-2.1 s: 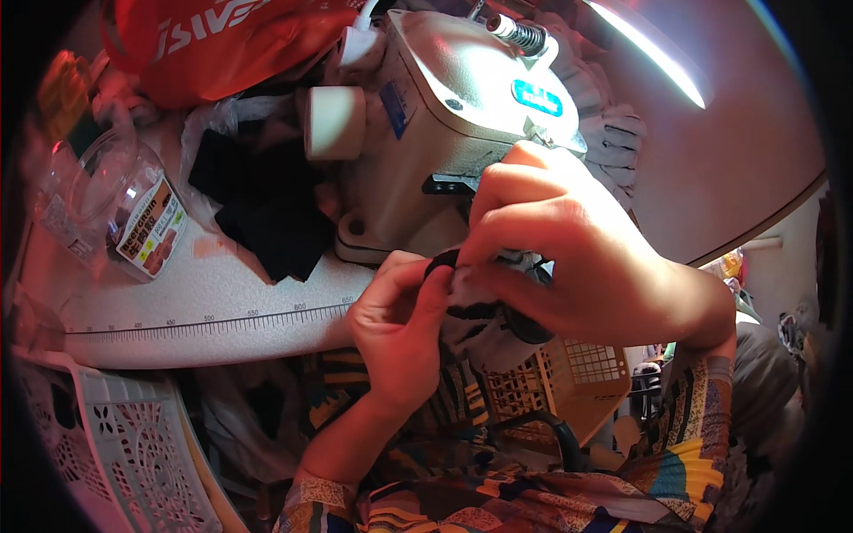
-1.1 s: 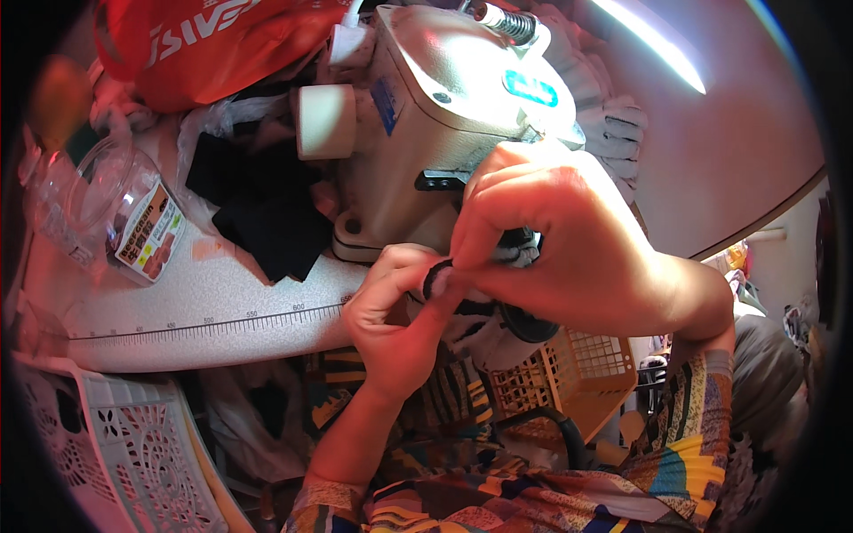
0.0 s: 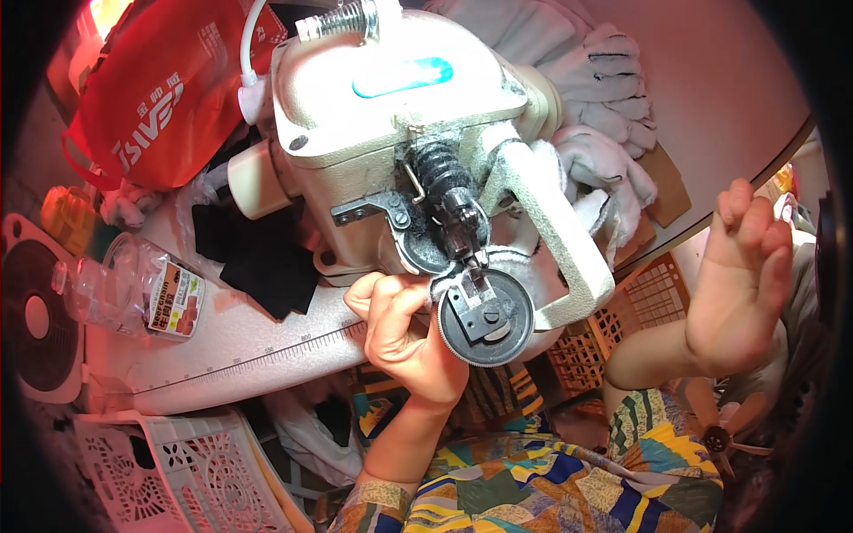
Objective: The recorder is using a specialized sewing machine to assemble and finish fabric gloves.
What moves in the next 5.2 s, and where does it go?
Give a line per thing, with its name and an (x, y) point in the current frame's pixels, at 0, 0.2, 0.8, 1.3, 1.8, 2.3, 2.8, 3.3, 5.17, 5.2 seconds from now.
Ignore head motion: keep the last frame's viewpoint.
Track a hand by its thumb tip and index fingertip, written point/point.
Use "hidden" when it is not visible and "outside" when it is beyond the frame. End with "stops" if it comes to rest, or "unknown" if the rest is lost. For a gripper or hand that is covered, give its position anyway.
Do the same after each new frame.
white fleece glove with black trim: (522, 273) (524, 273) (474, 376) (471, 375) (467, 376) (408, 299) (390, 296) (340, 379) (360, 345) (360, 347)
left hand: (454, 290)/(442, 295) (455, 289)/(446, 292) (417, 301)/(410, 290) (435, 302)/(418, 286) (427, 302)/(419, 289) (399, 301)/(397, 289) (389, 307)/(387, 291) (404, 309)/(414, 296) (387, 329)/(382, 314) (387, 327)/(382, 312)
right hand: (778, 262)/(758, 245) (649, 233)/(634, 233) (446, 323)/(452, 297) (449, 318)/(455, 300) (437, 330)/(450, 299) (421, 359)/(419, 328) (424, 356)/(422, 341) (428, 368)/(421, 349) (377, 371)/(373, 335) (373, 369)/(369, 331)

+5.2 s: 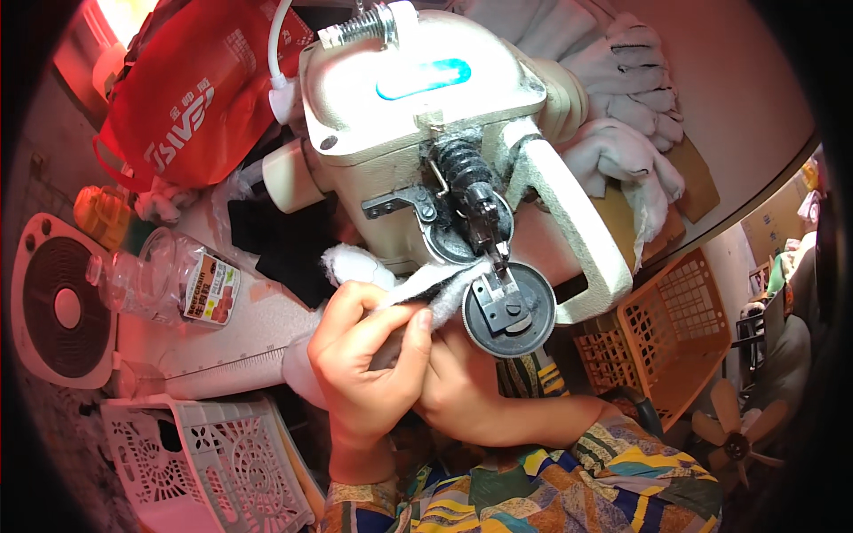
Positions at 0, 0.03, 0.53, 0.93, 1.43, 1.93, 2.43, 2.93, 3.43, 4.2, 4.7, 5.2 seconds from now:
white fleece glove with black trim: (389, 333) (388, 335) (344, 295) (345, 282) (384, 260) (422, 375) (455, 410) (468, 429) (460, 439) (416, 418) (433, 398) (547, 365)
left hand: (415, 318)/(410, 303) (415, 316)/(410, 301) (408, 310)/(398, 310) (405, 295)/(395, 294) (427, 289)/(435, 286) (370, 323)/(365, 339) (397, 329)/(377, 311) (384, 347)/(386, 363) (367, 373)/(386, 374) (353, 370)/(342, 358) (395, 342)/(387, 311) (515, 278)/(486, 258)
right hand: (405, 359)/(403, 324) (400, 357)/(398, 320) (396, 380)/(386, 326) (395, 365)/(389, 329) (410, 361)/(408, 327) (471, 397)/(460, 377) (455, 379)/(451, 366) (403, 388)/(421, 361) (403, 377)/(415, 356) (414, 364)/(420, 349) (427, 306)/(409, 286) (419, 420)/(428, 399)

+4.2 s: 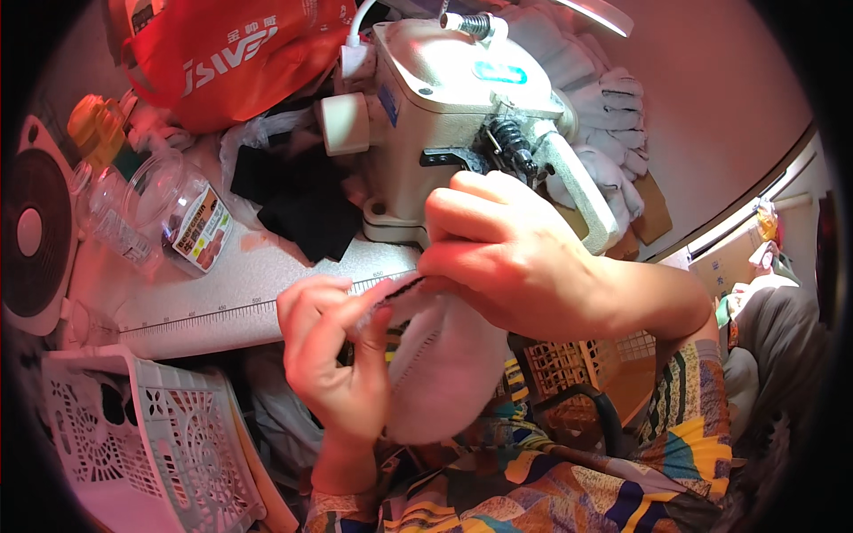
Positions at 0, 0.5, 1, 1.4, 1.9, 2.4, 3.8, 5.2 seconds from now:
white fleece glove with black trim: (446, 349) (464, 328) (535, 329) (556, 303) (557, 308) (439, 334) (481, 334) (477, 341)
left hand: (385, 300)/(373, 290) (427, 277)/(434, 240) (522, 240)/(502, 221) (544, 209)/(530, 197) (546, 214)/(533, 207) (405, 284)/(396, 265) (413, 280)/(411, 279) (422, 295)/(409, 292)
right hand: (449, 294)/(459, 277) (472, 237)/(470, 210) (459, 343)/(477, 313) (362, 364)/(364, 331) (359, 422)/(343, 379) (600, 484)/(578, 482) (516, 279)/(511, 267) (457, 266)/(457, 238)

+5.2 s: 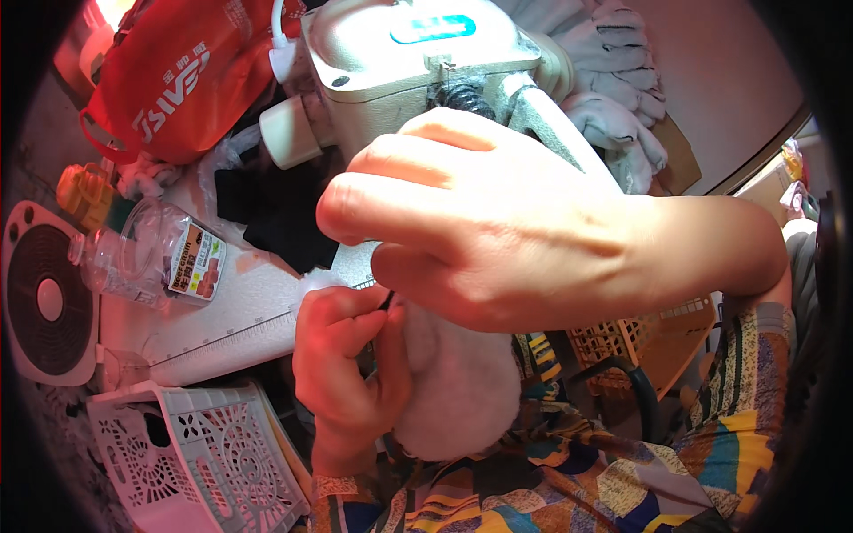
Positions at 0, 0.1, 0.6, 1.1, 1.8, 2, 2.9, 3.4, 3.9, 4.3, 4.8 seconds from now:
white fleece glove with black trim: (450, 362) (452, 368) (437, 338) (460, 312) (435, 297) (434, 277) (491, 307) (476, 293) (472, 293) stops
left hand: (394, 309)/(369, 317) (395, 312)/(354, 314) (401, 272)/(394, 262) (419, 242)/(419, 230) (436, 228)/(434, 212) (436, 231)/(437, 215) (454, 263)/(432, 233) (447, 220)/(443, 213) (438, 223)/(439, 208) (430, 222)/(438, 217) (433, 232)/(438, 219)
right hand: (413, 284)/(408, 251) (421, 293)/(408, 259) (495, 233)/(483, 181) (681, 260)/(654, 234) (450, 358)/(432, 330) (436, 304)/(434, 270) (506, 256)/(478, 206) (492, 274)/(465, 230) (461, 237)/(459, 214) (467, 241)/(468, 218) (454, 233)/(451, 210)

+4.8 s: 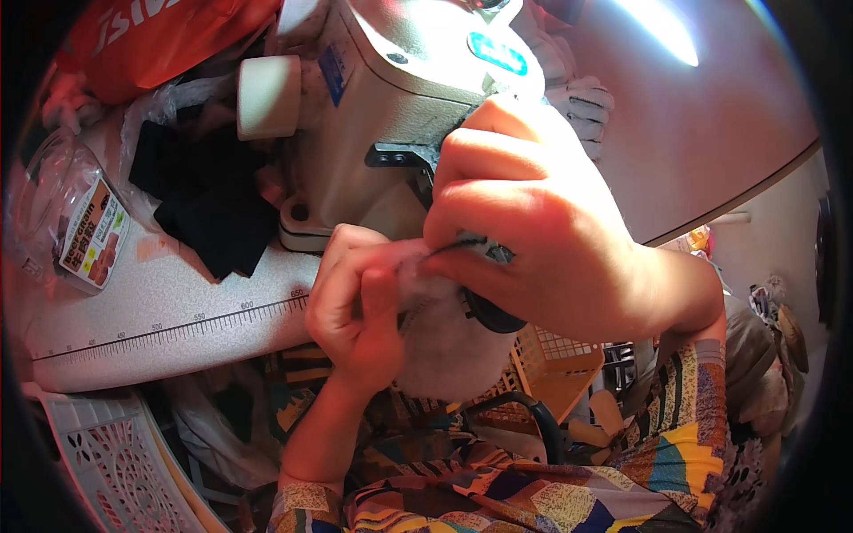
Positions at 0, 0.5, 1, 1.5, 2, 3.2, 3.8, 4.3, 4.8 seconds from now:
white fleece glove with black trim: (446, 333) (453, 334) (521, 277) (485, 254) (437, 360) (386, 306) (361, 309) (265, 358) (245, 363)
left hand: (413, 260)/(416, 247) (419, 261)/(410, 247) (429, 265)/(428, 256) (431, 269)/(422, 263) (427, 274)/(413, 258) (411, 276)/(413, 254) (396, 308)/(403, 269) (418, 284)/(403, 268) (403, 285)/(416, 271)
right hand: (442, 267)/(460, 244) (495, 286)/(494, 248) (661, 302)/(610, 309) (507, 254)/(507, 236) (420, 288)/(436, 270) (389, 330)/(400, 282) (385, 341)/(384, 304) (374, 339)/(367, 292) (369, 347)/(372, 288)

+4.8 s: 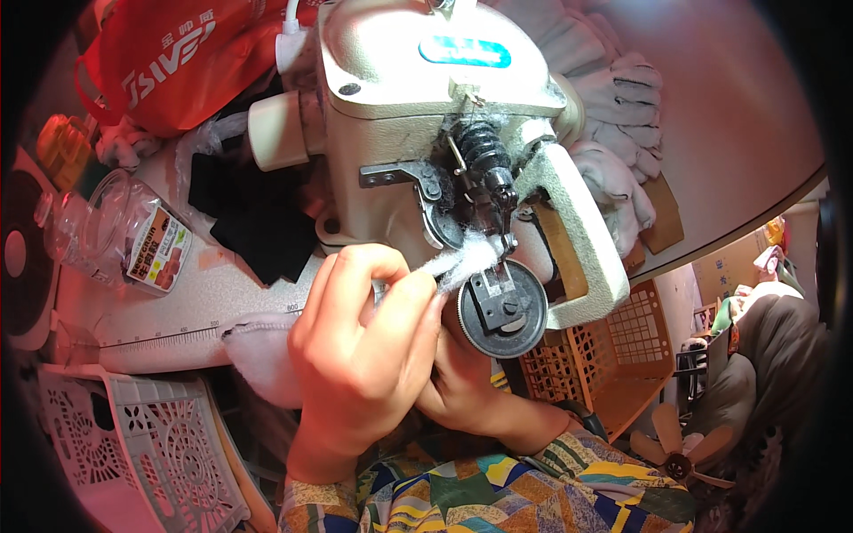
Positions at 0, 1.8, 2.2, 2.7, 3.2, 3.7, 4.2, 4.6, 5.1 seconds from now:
white fleece glove with black trim: (273, 357) (410, 326) (412, 315) (428, 313) (417, 370) (466, 421) (474, 442) (478, 471) (470, 448)
left hand: (416, 295)/(420, 284) (410, 285)/(411, 273) (398, 282)/(395, 268) (402, 276)/(404, 263) (396, 312)/(401, 308) (447, 400)/(440, 385) (457, 439)/(443, 417) (457, 464)/(429, 437) (430, 442)/(404, 415)
right hand: (398, 349)/(401, 295) (438, 358)/(440, 331) (506, 317)/(501, 285) (523, 244)/(500, 235) (483, 276)/(485, 261) (467, 383)/(460, 364) (474, 430)/(493, 374) (501, 477)/(514, 400) (529, 446)/(520, 406)

